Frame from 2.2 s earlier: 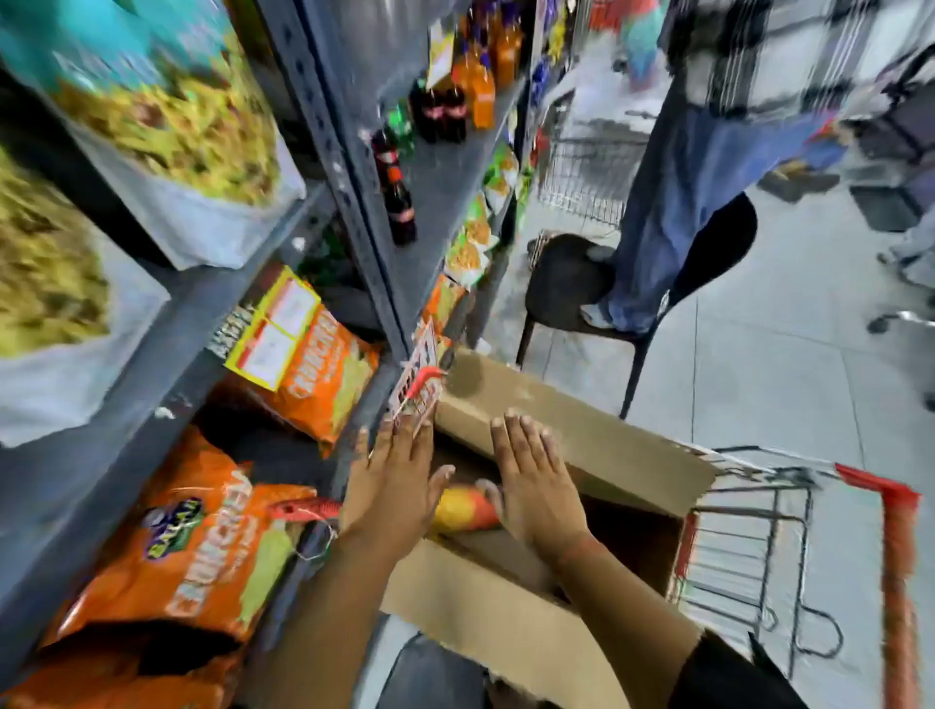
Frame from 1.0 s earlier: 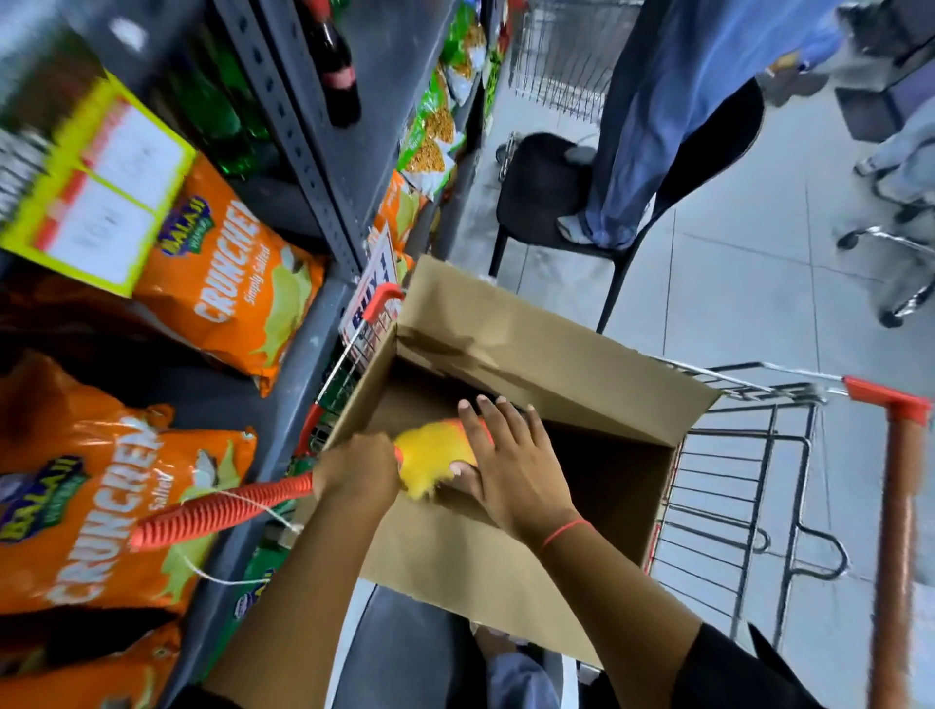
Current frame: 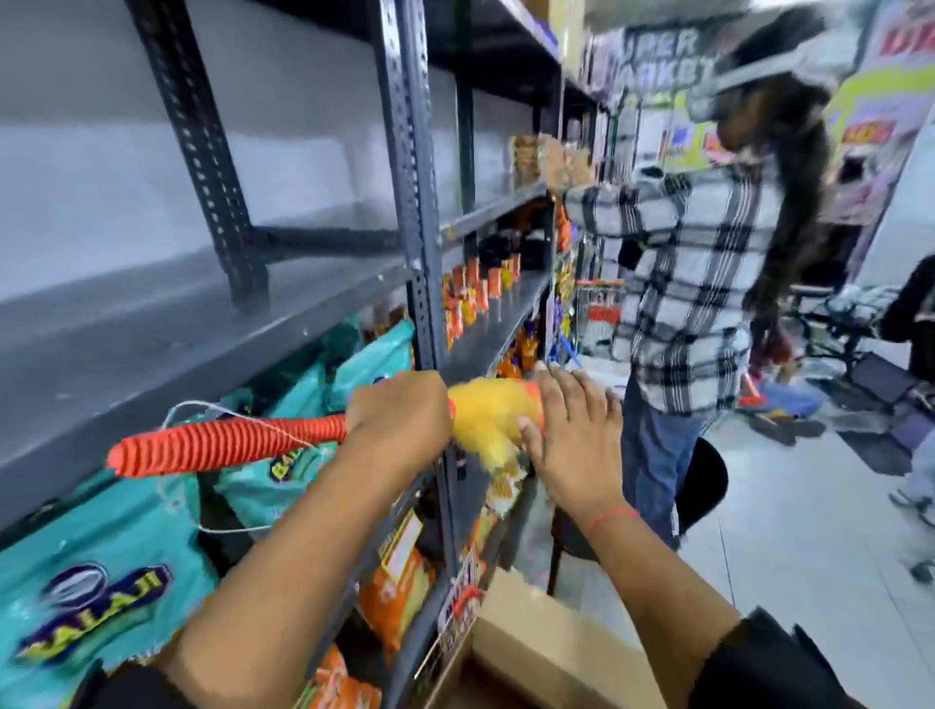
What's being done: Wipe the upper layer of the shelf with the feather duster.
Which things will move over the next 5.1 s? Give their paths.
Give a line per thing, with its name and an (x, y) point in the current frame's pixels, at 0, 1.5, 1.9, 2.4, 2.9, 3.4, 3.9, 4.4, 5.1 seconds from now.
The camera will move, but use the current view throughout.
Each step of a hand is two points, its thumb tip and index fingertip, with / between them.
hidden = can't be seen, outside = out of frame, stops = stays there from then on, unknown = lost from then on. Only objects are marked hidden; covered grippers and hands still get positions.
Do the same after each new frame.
rainbow feather duster with red handle: (482, 414) outside outside outside (17, 283) (13, 303) outside outside hidden
left hand: (428, 401)/(429, 395) outside outside outside outside outside outside unknown
right hand: (524, 398)/(543, 367) (93, 318)/(102, 253) (94, 318)/(111, 254) (98, 321)/(114, 261) (96, 320)/(108, 262) (99, 324)/(113, 268) (94, 318)/(124, 261) outside outside

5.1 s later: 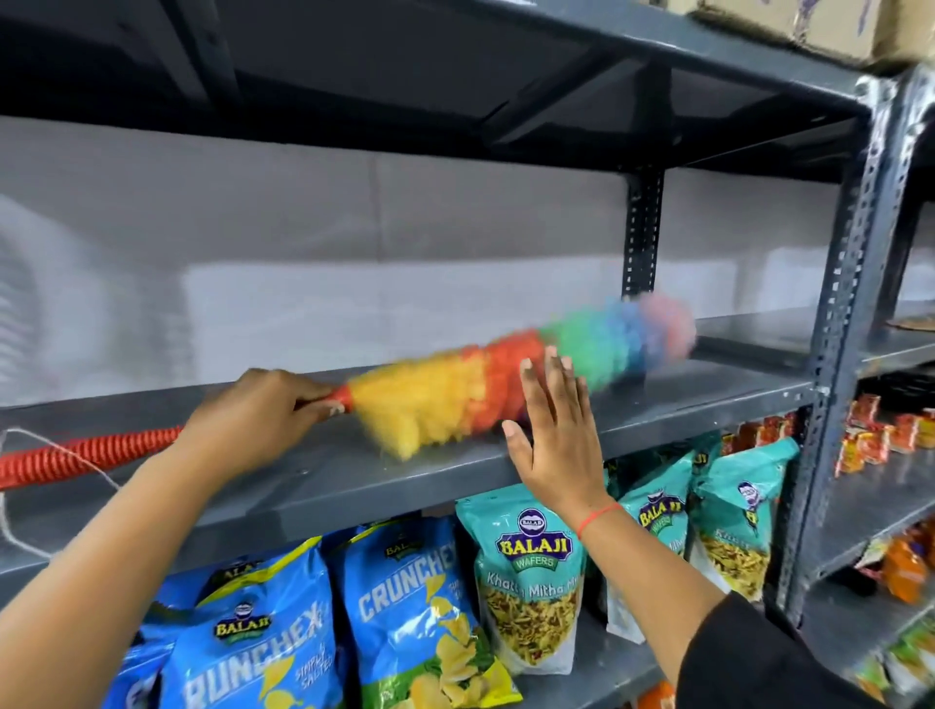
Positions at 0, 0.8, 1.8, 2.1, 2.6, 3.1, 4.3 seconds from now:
rainbow feather duster with red handle: (397, 401) (290, 432) outside outside outside outside (31, 469)
left hand: (336, 404)/(348, 392) (215, 443)/(241, 445) outside outside outside unknown
right hand: (506, 407)/(525, 356) (384, 440)/(412, 364) (119, 512)/(158, 403) (119, 523)/(156, 412) outside/(10, 454) outside (217, 485)/(252, 389)

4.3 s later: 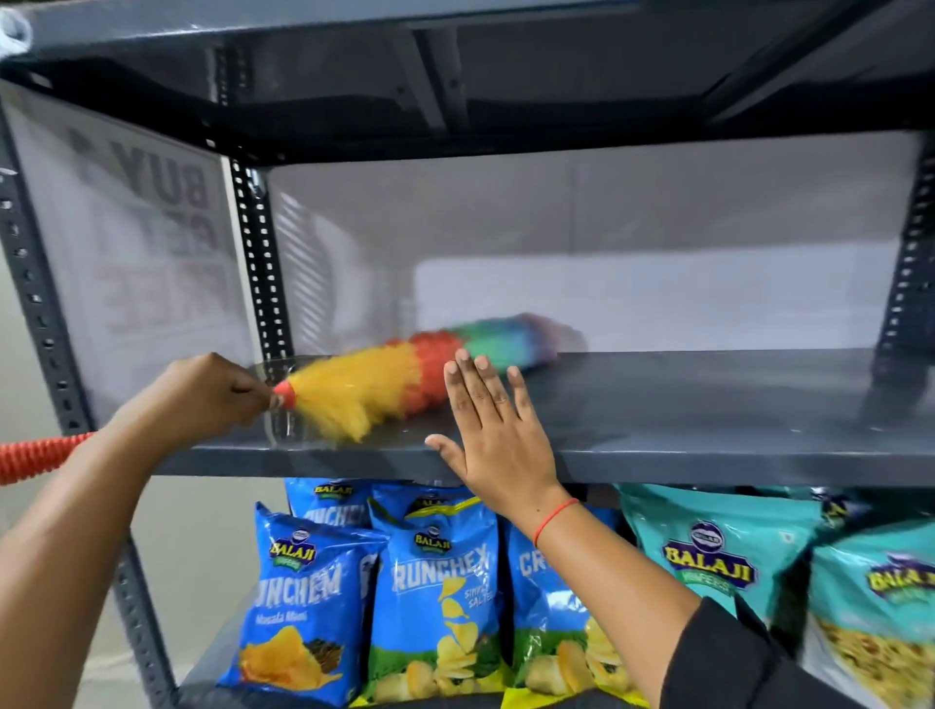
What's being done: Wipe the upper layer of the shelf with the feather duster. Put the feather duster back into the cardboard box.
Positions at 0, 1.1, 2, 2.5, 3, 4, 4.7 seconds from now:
rainbow feather duster with red handle: (333, 390) (559, 364) (760, 369) (815, 336) outside outside outside
left hand: (270, 396)/(259, 423) (523, 354)/(507, 366) (698, 362)/(674, 382) (736, 336)/(712, 353) (922, 605)/(888, 578) outside outside
right hand: (429, 422)/(457, 357) (610, 404)/(645, 353) (811, 427)/(861, 377) outside outside outside outside

